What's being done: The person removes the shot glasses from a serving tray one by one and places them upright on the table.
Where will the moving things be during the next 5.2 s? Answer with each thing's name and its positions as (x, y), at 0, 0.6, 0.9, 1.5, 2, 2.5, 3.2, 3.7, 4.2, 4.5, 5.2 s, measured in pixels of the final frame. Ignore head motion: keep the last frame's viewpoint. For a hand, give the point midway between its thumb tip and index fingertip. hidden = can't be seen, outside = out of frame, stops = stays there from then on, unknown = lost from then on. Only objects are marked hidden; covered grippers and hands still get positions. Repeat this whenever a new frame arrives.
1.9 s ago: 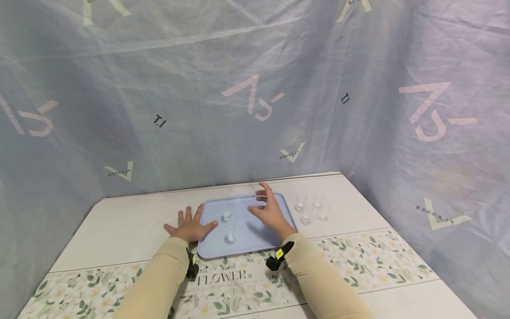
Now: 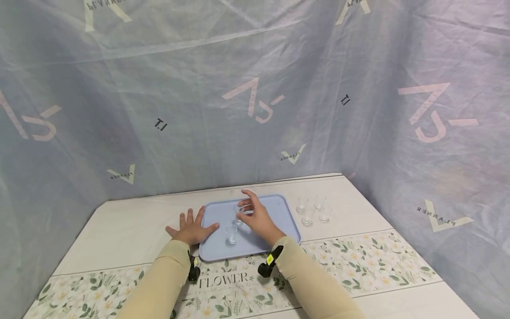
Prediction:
clear shot glass: (238, 216) (263, 218) (278, 219) (300, 221) (311, 227) stops
right hand: (239, 202) (264, 205) (278, 206) (303, 208) (314, 214) (316, 217) (316, 217) (316, 205) (284, 201) (259, 207) (231, 222)

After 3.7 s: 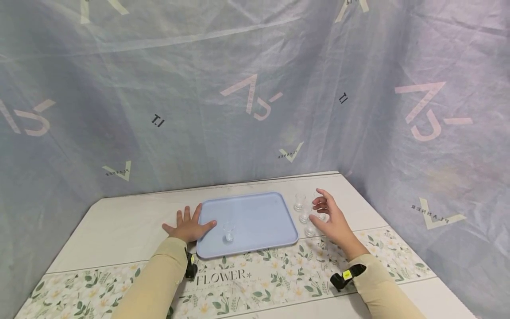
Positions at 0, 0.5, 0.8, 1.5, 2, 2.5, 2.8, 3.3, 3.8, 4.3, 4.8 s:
clear shot glass: (228, 233) (228, 233) (228, 233) (228, 233) (229, 233) (235, 227) (246, 220) (270, 210) (294, 204) (315, 202) (327, 211)
right hand: (313, 203) (282, 198) (256, 204) (229, 219) (228, 221) (234, 215) (245, 209) (270, 200) (297, 193) (319, 191) (331, 199)

